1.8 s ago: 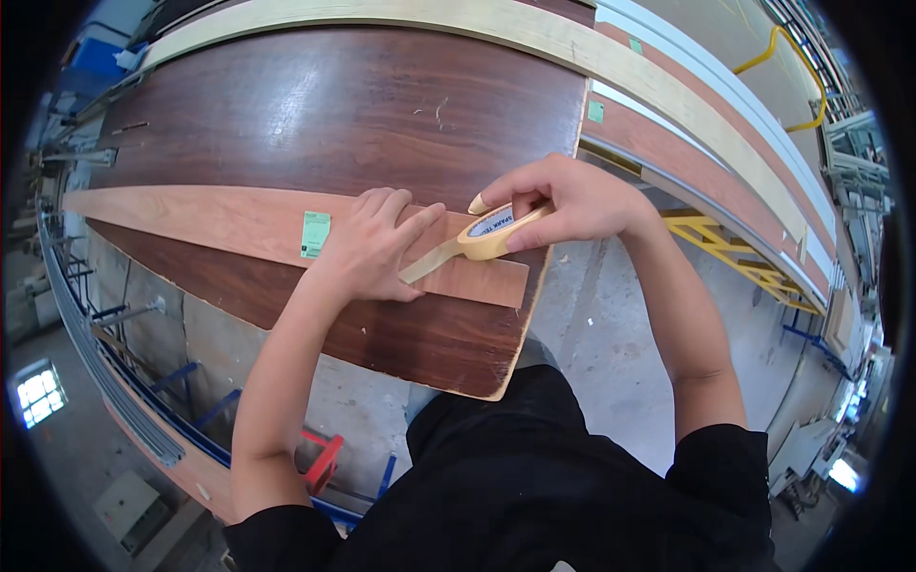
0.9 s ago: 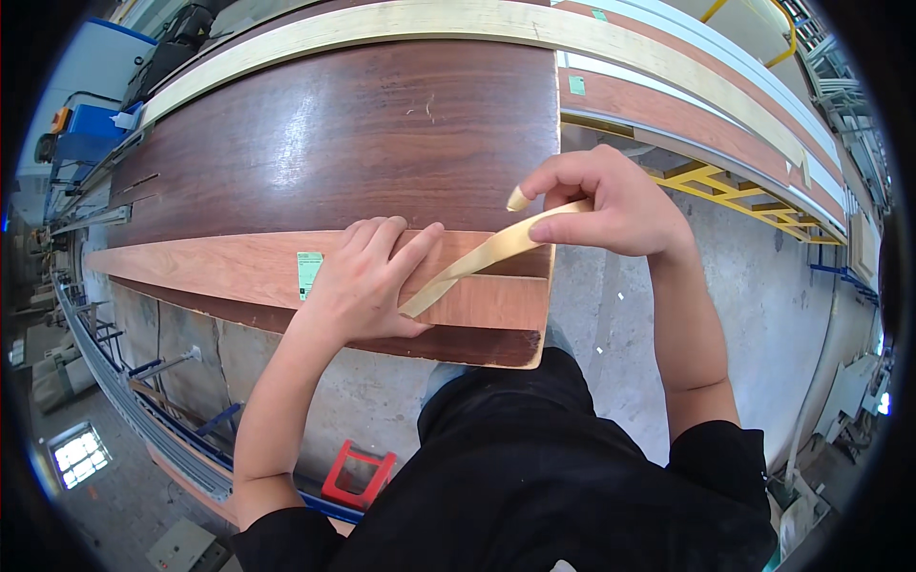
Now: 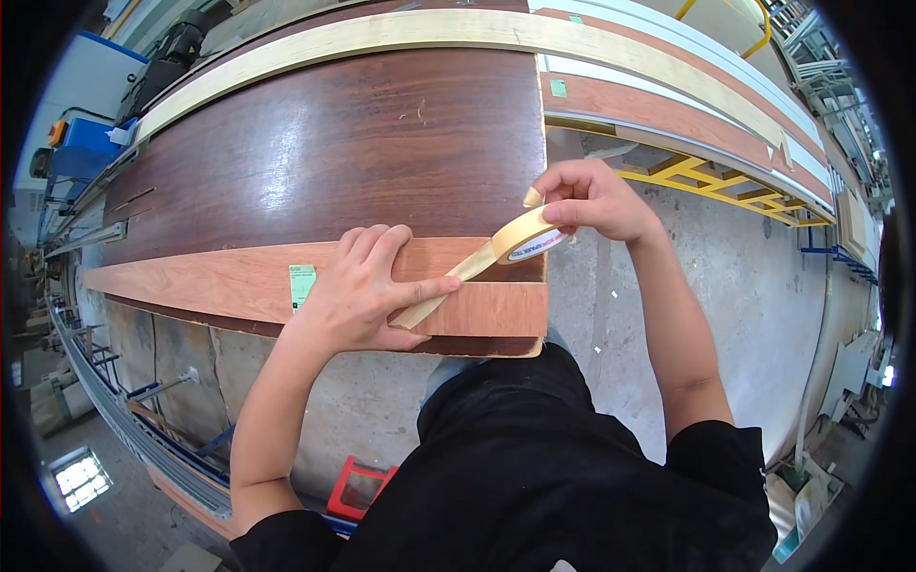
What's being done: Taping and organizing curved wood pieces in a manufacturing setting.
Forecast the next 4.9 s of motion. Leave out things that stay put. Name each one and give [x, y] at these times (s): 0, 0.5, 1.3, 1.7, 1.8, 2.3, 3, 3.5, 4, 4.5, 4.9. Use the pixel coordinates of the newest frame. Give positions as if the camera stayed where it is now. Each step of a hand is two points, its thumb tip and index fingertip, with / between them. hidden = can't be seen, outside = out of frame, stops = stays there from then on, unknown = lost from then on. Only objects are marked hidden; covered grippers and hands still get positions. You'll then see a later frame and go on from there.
roll of masking tape: [530, 237] [517, 274] hidden hidden hidden hidden [420, 356] [421, 337] [435, 323] [423, 291] [412, 263]
notched wood plank with reddish face and green label: [265, 282] [253, 288] [244, 317] [223, 313] [221, 314] [220, 296] [266, 291] [290, 266] [280, 263] [288, 255] [279, 246]
left hand: [413, 328]/[460, 280] [409, 332]/[454, 253] [411, 352]/[457, 285] [420, 352]/[473, 284] [419, 350]/[474, 283] [418, 365]/[445, 258] [235, 306]/[261, 261] [263, 251]/[286, 231] [407, 302]/[434, 247] [420, 288]/[446, 239] [385, 285]/[395, 253]
right hand: [541, 219]/[531, 204] [550, 268]/[532, 255] [471, 339]/[454, 294] [470, 272]/[420, 275] [468, 279]/[422, 270] [451, 360]/[452, 285] [432, 347]/[463, 294] [453, 324]/[478, 305] [468, 322]/[485, 299] [457, 312]/[469, 283] [441, 298]/[461, 272]

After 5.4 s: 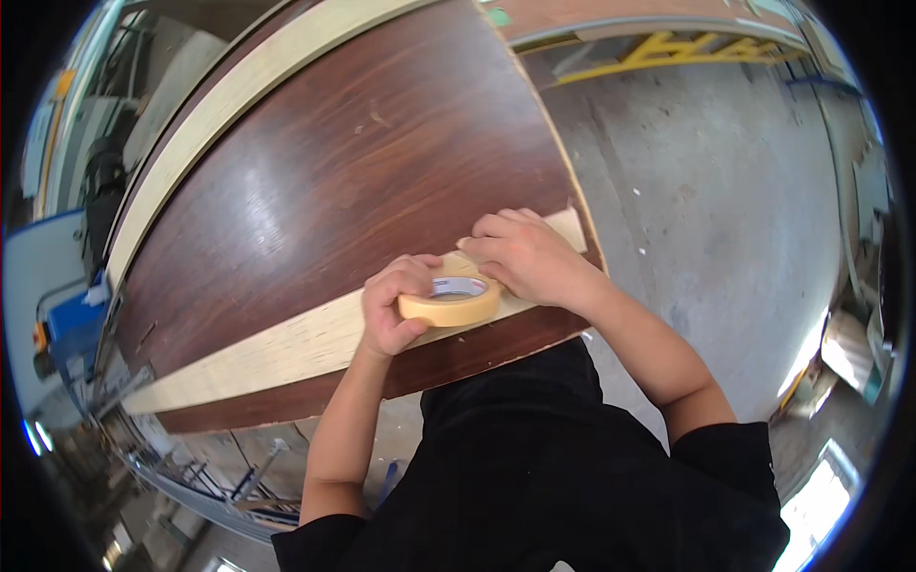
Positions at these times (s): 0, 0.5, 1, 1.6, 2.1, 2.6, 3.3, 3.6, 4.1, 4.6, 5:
roll of masking tape: [449, 299] [477, 287] [489, 288] [482, 284] [486, 290] [482, 321] [500, 302] [488, 303] [483, 302] [472, 305] [473, 307]
notched wood plank with reddish face and green label: [301, 345] [234, 400] [236, 395] [225, 397] [237, 393] [341, 368] [436, 341] [429, 345] [416, 348] [361, 329] [369, 309]
left hand: [426, 331]/[421, 300] [477, 306]/[451, 284] [493, 310]/[464, 281] [470, 302]/[444, 278] [351, 374]/[302, 318] [362, 389]/[313, 333] [484, 319]/[483, 279] [477, 335]/[463, 301] [489, 341]/[462, 307] [467, 344]/[453, 305] [474, 350]/[451, 312]
right hand: [488, 272]/[468, 250] [494, 257]/[486, 240] [496, 258]/[493, 246] [375, 157]/[349, 131] [492, 312]/[467, 271] [480, 338]/[456, 305] [537, 314]/[547, 285] [548, 305]/[560, 287] [532, 301]/[548, 276] [528, 302]/[530, 258] [520, 296]/[536, 251]

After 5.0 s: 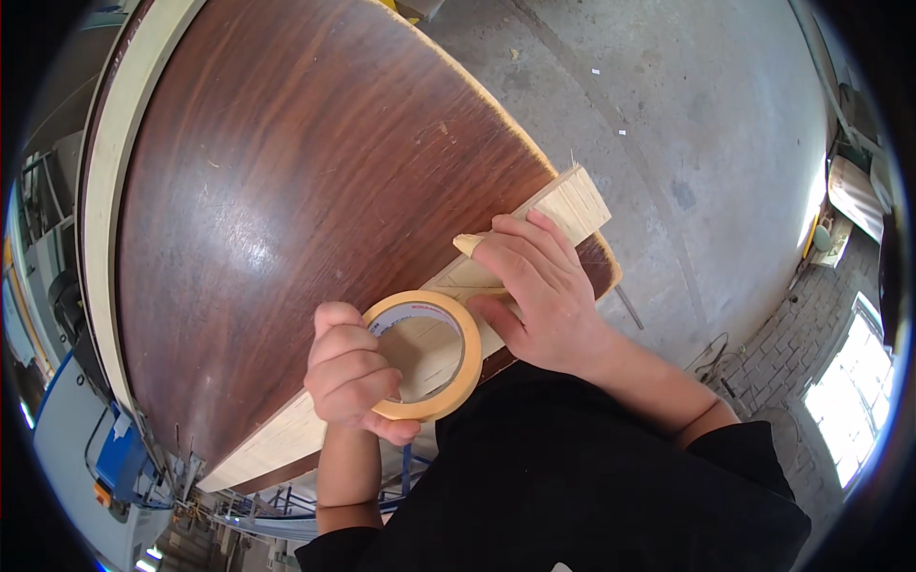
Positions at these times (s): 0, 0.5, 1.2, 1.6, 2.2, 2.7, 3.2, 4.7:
roll of masking tape: [418, 355] [404, 341] [404, 359] [381, 384] [266, 319] [279, 290] stops
notched wood plank with reddish face and green label: [298, 425] [278, 424] [274, 417] [276, 436] [343, 427] [319, 460] [323, 440] [326, 433]
left hand: [431, 430]/[391, 377] [448, 399]/[379, 377] [451, 406]/[394, 414] [428, 425]/[386, 444] [347, 355]/[291, 364] [460, 344]/[371, 313] [486, 312]/[441, 277] [477, 312]/[467, 317]
right hand: [478, 302]/[474, 246] [473, 291]/[468, 238] [479, 286]/[459, 231] [474, 287]/[466, 249] [467, 269]/[470, 251] [550, 264]/[487, 229] [550, 251]/[490, 250] [490, 266]/[454, 239]

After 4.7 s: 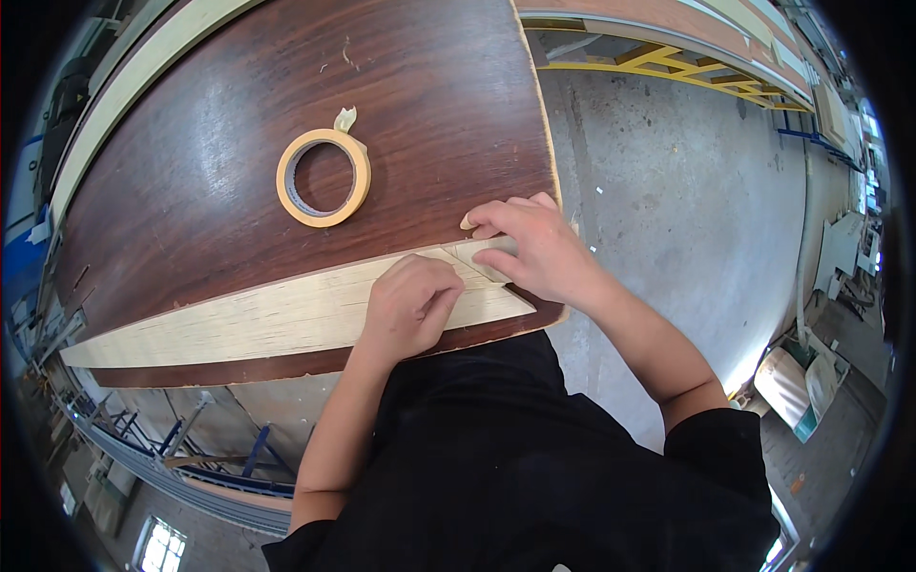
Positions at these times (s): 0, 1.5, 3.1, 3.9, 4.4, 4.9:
notched wood plank with reddish face and green label: [286, 315] [285, 315] [201, 378] [203, 379] [231, 374] [294, 353]
left hand: [461, 285]/[456, 282] [454, 259]/[440, 250] [463, 238]/[451, 234] [441, 282]/[402, 236] [459, 326]/[418, 249] [524, 309]/[483, 230]
right hand: [486, 258]/[475, 223] [475, 264]/[474, 229] [518, 262]/[472, 228] [502, 264]/[447, 223] [518, 274]/[474, 229] [578, 261]/[550, 215]

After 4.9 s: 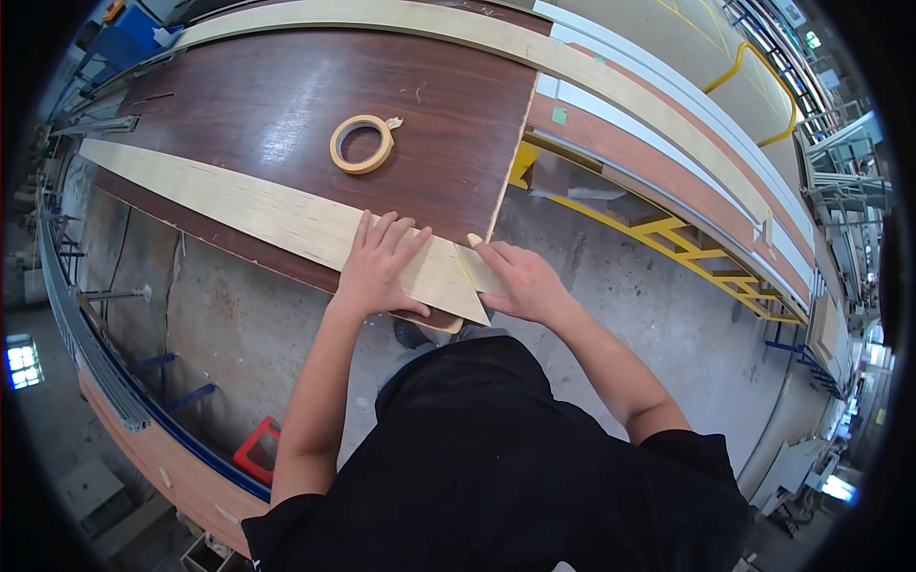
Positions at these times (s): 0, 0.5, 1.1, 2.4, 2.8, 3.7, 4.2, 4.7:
notched wood plank with reddish face and green label: [272, 212] [277, 216] [272, 215] [255, 197] [273, 205] [278, 214] [292, 200] [343, 214]
long pale wood plank: [515, 43] [515, 43] [515, 43] [492, 62] [501, 70] [515, 62] [527, 79] [520, 68]
left hand: [428, 312]/[427, 229] [435, 313]/[432, 228] [452, 317]/[468, 268] [467, 324]/[460, 252] [440, 286]/[403, 291] [457, 308]/[444, 325] [497, 298]/[497, 298] [484, 276]/[473, 268]
right hand: [486, 296]/[476, 242] [484, 299]/[474, 252] [477, 282]/[480, 217] [586, 118]/[579, 66] [691, 192]/[689, 141] [677, 153]/[666, 106] [644, 151]/[632, 99] [564, 199]/[546, 156]

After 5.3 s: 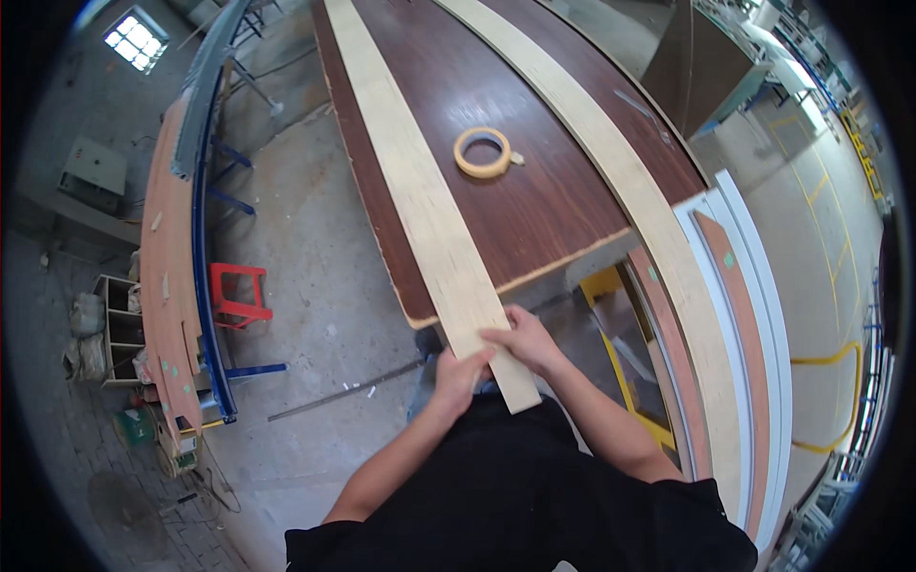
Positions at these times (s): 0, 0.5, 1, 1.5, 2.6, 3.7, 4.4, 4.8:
notched wood plank with reddish face and green label: [415, 186] [408, 136] [414, 126] [416, 143] [374, 174] [341, 183] [224, 291] [188, 360]
left hand: [487, 349]/[482, 334] [440, 295]/[433, 297] [473, 184]/[452, 182] [456, 171]/[451, 181] [478, 281]/[489, 286] [355, 189]/[358, 188] [253, 314]/[256, 305] [215, 372]/[218, 363]
right hand: [482, 332]/[490, 314] [517, 343]/[520, 331] [564, 400]/[582, 390] [584, 421]/[590, 414] [617, 466]/[650, 425] [616, 465]/[644, 448] [553, 544]/[580, 523] outside/[489, 571]

